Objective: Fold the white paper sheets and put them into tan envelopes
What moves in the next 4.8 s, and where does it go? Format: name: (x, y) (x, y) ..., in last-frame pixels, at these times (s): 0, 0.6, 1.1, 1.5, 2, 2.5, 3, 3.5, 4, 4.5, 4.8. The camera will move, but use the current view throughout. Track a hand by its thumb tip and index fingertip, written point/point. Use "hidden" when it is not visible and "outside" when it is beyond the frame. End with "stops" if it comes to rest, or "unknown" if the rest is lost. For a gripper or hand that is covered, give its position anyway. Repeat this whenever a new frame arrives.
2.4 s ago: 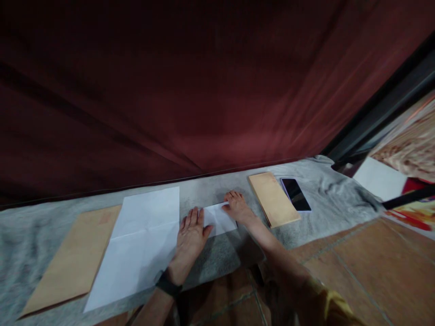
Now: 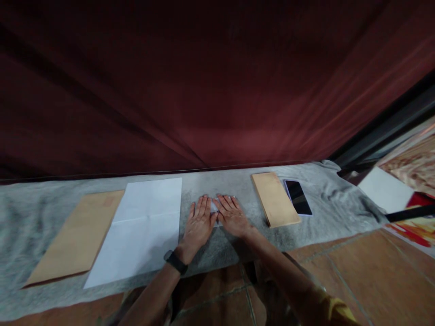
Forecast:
folded white paper: (215, 211) (220, 210) (217, 212) (217, 212) (217, 212) (217, 212) (218, 213) (214, 202) (221, 207) (214, 213) (213, 215)
left hand: (215, 215)/(211, 200) (218, 216)/(208, 199) (212, 219)/(199, 202) (218, 230)/(215, 212) (218, 234)/(214, 213) (206, 226)/(205, 212) (200, 218)/(198, 211) (199, 209)/(195, 197) (204, 211)/(204, 214) (208, 220)/(201, 224) (203, 224)/(199, 224)
right hand: (217, 215)/(213, 202) (227, 213)/(228, 197) (230, 212)/(233, 196) (231, 212)/(233, 197) (219, 225)/(216, 210) (220, 228)/(220, 208) (218, 230)/(216, 213) (227, 206)/(223, 205) (233, 198)/(228, 191) (218, 222)/(214, 208) (217, 224)/(214, 209)

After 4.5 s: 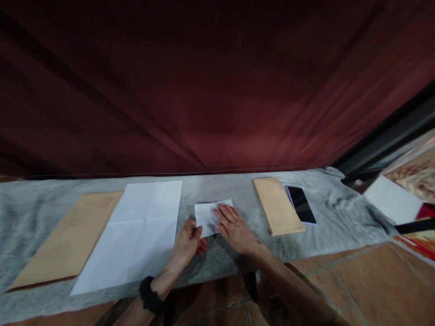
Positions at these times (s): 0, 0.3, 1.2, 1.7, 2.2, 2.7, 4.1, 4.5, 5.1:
left hand: (207, 225)/(200, 229) (201, 229)/(197, 229) (213, 231)/(200, 212) (212, 232)/(200, 212) (203, 234)/(200, 215) (219, 255)/(213, 228) (216, 253)/(207, 227) (209, 240)/(201, 218) (200, 220)/(200, 219)
right hand: (218, 227)/(214, 212) (216, 230)/(214, 213) (226, 221)/(229, 203) (219, 228)/(216, 211) (224, 224)/(226, 207) (229, 222)/(232, 204) unknown

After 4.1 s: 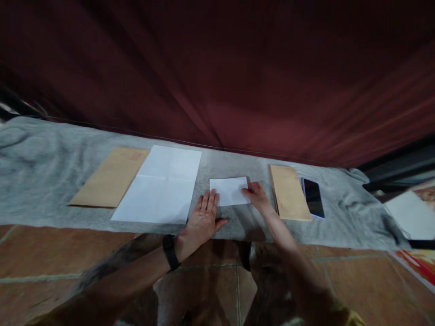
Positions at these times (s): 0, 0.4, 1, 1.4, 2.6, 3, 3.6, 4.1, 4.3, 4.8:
left hand: (224, 219)/(219, 196) (221, 207)/(215, 187) (215, 189)/(214, 188) (219, 193)/(216, 184) (213, 197)/(220, 189) (235, 214)/(231, 192) (237, 219)/(231, 195) (236, 218)/(231, 196) (235, 218)/(230, 197) (230, 218)/(222, 198)

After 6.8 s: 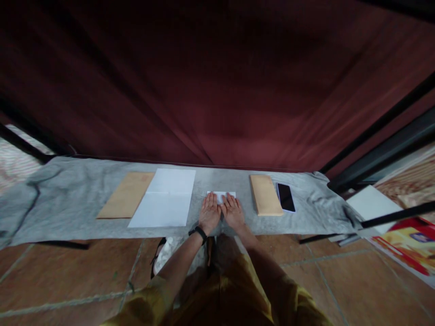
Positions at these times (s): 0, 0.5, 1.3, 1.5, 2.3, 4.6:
tan envelope: (127, 195) (127, 195) (127, 195) (127, 195) (127, 195) (118, 195)
left hand: (218, 208)/(216, 195) (215, 208)/(210, 197) (222, 224)/(216, 210) (222, 212)/(220, 200) (222, 210)/(221, 199) (120, 205)/(113, 207)
right hand: (222, 206)/(223, 197) (230, 207)/(232, 197) (226, 209)/(225, 200) (226, 209)/(226, 200) (234, 205)/(235, 196) (215, 208)/(219, 196)

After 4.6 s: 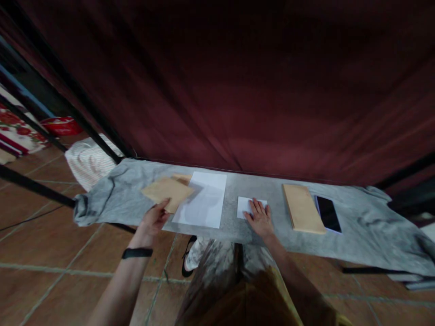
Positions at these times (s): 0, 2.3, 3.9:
tan envelope: (168, 192) (204, 207) (203, 209)
left hand: (169, 200)/(164, 201) (248, 215)/(245, 203) (218, 227)/(221, 199)
right hand: (246, 213)/(250, 202) (268, 216)/(266, 208) unknown

